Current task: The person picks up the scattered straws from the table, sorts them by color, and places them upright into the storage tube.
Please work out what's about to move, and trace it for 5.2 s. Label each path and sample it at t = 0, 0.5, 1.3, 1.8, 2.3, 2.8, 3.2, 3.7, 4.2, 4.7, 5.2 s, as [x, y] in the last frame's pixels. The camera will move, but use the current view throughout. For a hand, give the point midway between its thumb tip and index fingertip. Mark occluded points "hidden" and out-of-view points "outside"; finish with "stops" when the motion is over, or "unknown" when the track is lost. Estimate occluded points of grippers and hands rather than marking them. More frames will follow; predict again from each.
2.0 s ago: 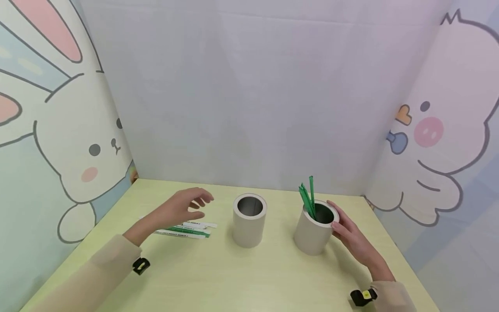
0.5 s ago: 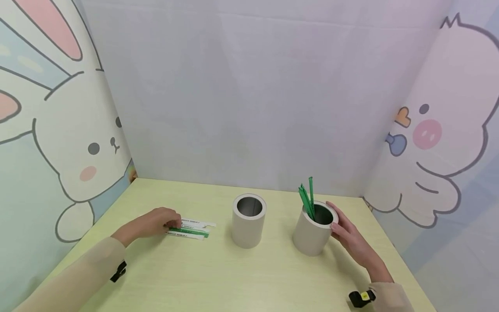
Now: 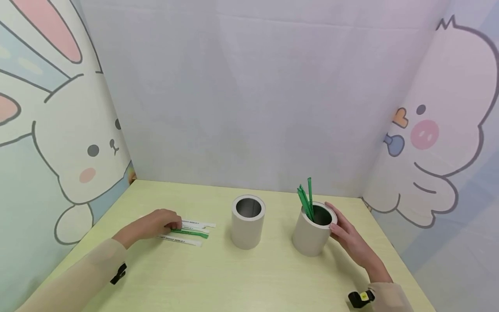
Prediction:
green wrapped straw: [178, 231] [187, 215] [229, 213] [273, 196] [294, 177] [300, 189] [301, 192] [306, 202] hidden hidden hidden
left hand: [172, 232] [183, 222] [228, 215] [273, 197] [295, 178] [301, 188] [301, 189] [291, 179] [254, 177] [220, 182] [195, 187]

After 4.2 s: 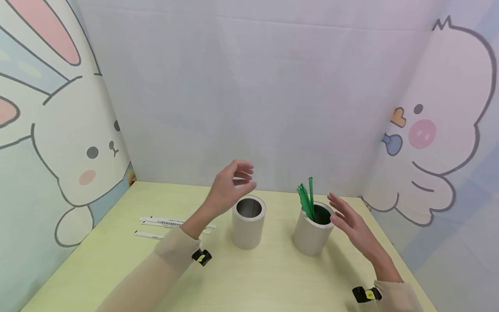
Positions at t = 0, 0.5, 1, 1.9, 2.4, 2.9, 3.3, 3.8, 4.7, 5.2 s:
white paper-wrapped straw: [157, 237] [157, 237] [157, 237] [157, 237] [157, 237] [157, 237] [157, 237] [172, 239] [191, 220] [223, 198]
left hand: [254, 177] [220, 182] [196, 188] [185, 199] [184, 207] [180, 224] [174, 237] [168, 242] [188, 224] [221, 197]
right hand: [334, 207] [316, 194] [281, 194] [263, 199] [262, 205] stops

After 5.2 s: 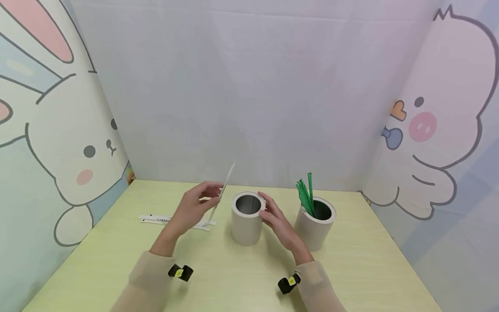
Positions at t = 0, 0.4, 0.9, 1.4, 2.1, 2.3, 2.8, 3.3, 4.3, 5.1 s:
white paper-wrapped straw: [221, 195] [226, 173] [225, 170] [233, 177] [250, 198] stops
white paper-wrapped straw: [166, 223] [166, 223] [166, 223] [166, 223] [166, 223] [166, 223] [166, 223] [174, 225] [180, 228] [195, 200]
left hand: [220, 195] [225, 176] [223, 171] [231, 176] [229, 177] [220, 179] [187, 201] [172, 226] [173, 231] [195, 200]

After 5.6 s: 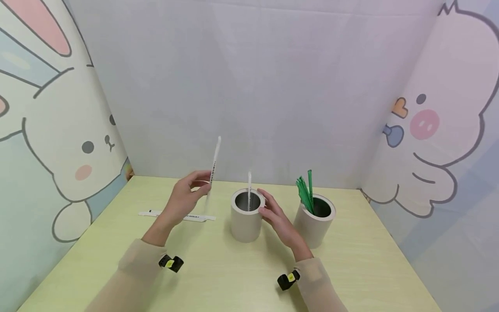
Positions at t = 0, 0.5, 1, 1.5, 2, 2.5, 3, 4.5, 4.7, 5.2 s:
white paper-wrapped straw: [213, 175] [219, 161] [221, 161] [231, 170] [237, 192] [242, 191] stops
white paper-wrapped straw: [186, 218] [186, 218] [186, 218] [186, 218] [186, 218] [186, 218] [186, 218] [180, 222] [186, 215] [204, 193]
left hand: [210, 181] [220, 169] [223, 167] [233, 176] [230, 175] [202, 179] [183, 206] [179, 224] [187, 218] [203, 194]

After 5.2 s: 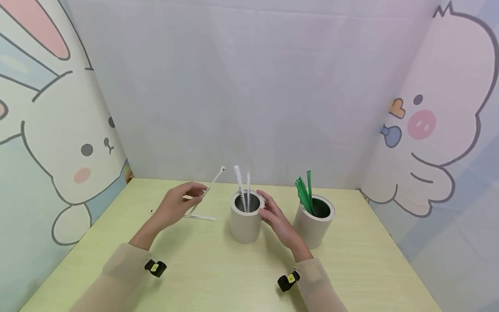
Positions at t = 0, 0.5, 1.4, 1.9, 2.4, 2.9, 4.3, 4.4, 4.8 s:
white paper-wrapped straw: [203, 194] [220, 176] [218, 161] [228, 168] [234, 177] [236, 192] stops
left hand: [202, 196] [218, 178] [217, 164] [226, 169] [231, 177] [220, 173] [182, 218] stops

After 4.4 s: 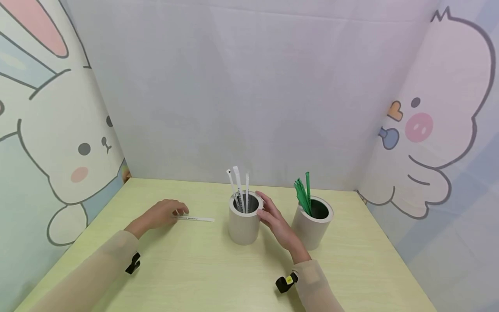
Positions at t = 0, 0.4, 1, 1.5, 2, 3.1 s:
white paper-wrapped straw: [182, 217] [181, 220] [187, 215] [195, 196] [205, 176] [228, 167]
left hand: [180, 219] [180, 222] [185, 217] [192, 198] [202, 179] [227, 171]

